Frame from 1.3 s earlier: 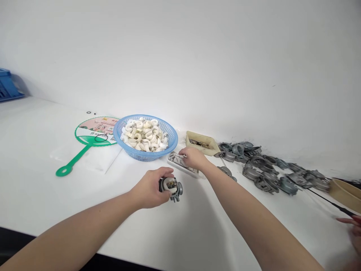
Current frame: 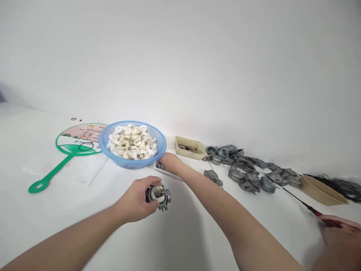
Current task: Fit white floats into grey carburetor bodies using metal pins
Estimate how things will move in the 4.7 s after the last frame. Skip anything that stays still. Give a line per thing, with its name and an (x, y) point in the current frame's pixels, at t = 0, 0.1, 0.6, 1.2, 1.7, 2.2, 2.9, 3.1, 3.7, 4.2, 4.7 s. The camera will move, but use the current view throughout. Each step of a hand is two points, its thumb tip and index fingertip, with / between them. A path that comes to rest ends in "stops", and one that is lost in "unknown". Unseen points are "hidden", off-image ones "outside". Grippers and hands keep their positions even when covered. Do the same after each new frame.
small metal pin: hidden hidden hidden hidden (168, 155) (175, 187) (170, 197) (170, 196) (168, 198) stops
right hand: (164, 166)/(159, 161) (164, 166)/(160, 161) (167, 165)/(161, 158) (162, 163)/(164, 161) (169, 155)/(166, 157) (177, 188)/(177, 188) (171, 198)/(172, 199) (171, 198)/(170, 199) (171, 199)/(170, 201) (171, 199)/(170, 201) (169, 199)/(167, 201)

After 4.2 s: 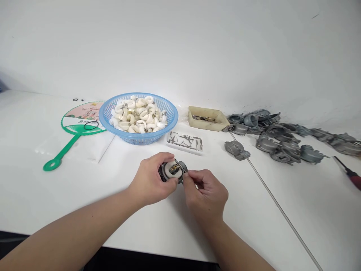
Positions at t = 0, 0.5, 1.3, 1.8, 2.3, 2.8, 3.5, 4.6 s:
grey carburetor body with white float: (174, 171) (172, 170) (171, 173) (170, 173) (171, 174) (171, 175) (172, 177) (172, 178)
right hand: (187, 174)/(186, 177) (185, 174)/(182, 176) (181, 184)/(180, 181) (180, 184)/(180, 181) (180, 186)/(180, 183) (180, 182)/(179, 180) (179, 179)/(181, 159) (179, 179)/(182, 160)

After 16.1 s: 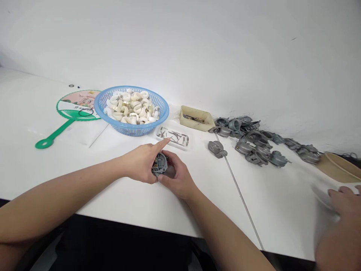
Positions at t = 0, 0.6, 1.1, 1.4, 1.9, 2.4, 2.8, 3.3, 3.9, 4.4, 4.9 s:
grey carburetor body: (160, 164) (162, 161) (165, 160) (164, 160) (170, 158) (170, 159) (169, 161) (170, 162) (171, 165) stops
left hand: (157, 176)/(170, 138) (167, 178)/(166, 142) (170, 170)/(165, 148) (164, 174)/(164, 144) (147, 125)/(140, 109) (138, 112)/(137, 107) (162, 109)/(168, 107) (189, 140)/(188, 136) (188, 142)/(185, 139) (187, 143)/(184, 140) (191, 145)/(188, 142)

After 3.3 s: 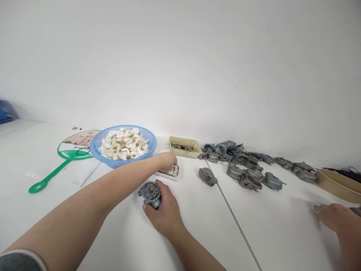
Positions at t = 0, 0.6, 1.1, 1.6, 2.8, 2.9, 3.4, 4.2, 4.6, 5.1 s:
grey carburetor body: (151, 194) (151, 198) (153, 200) (152, 201) (150, 195) (150, 194) (146, 193) (134, 182) stops
small metal pin: hidden hidden hidden hidden hidden (169, 161) (135, 175) hidden hidden hidden
left hand: (174, 169)/(174, 165) (175, 171)/(172, 167) (174, 172)/(171, 169) (178, 174)/(175, 171) (174, 157)/(173, 158) (168, 155)/(170, 157) (132, 178)/(136, 177) (135, 184)/(138, 184) (138, 183)/(141, 183) unknown
right hand: (148, 204)/(156, 180) (147, 212)/(155, 185) (145, 214)/(155, 187) (144, 213)/(154, 186) (145, 204)/(154, 180) (145, 204)/(154, 180) (146, 201)/(155, 178) (171, 170)/(175, 161) (133, 140)/(129, 139) unknown

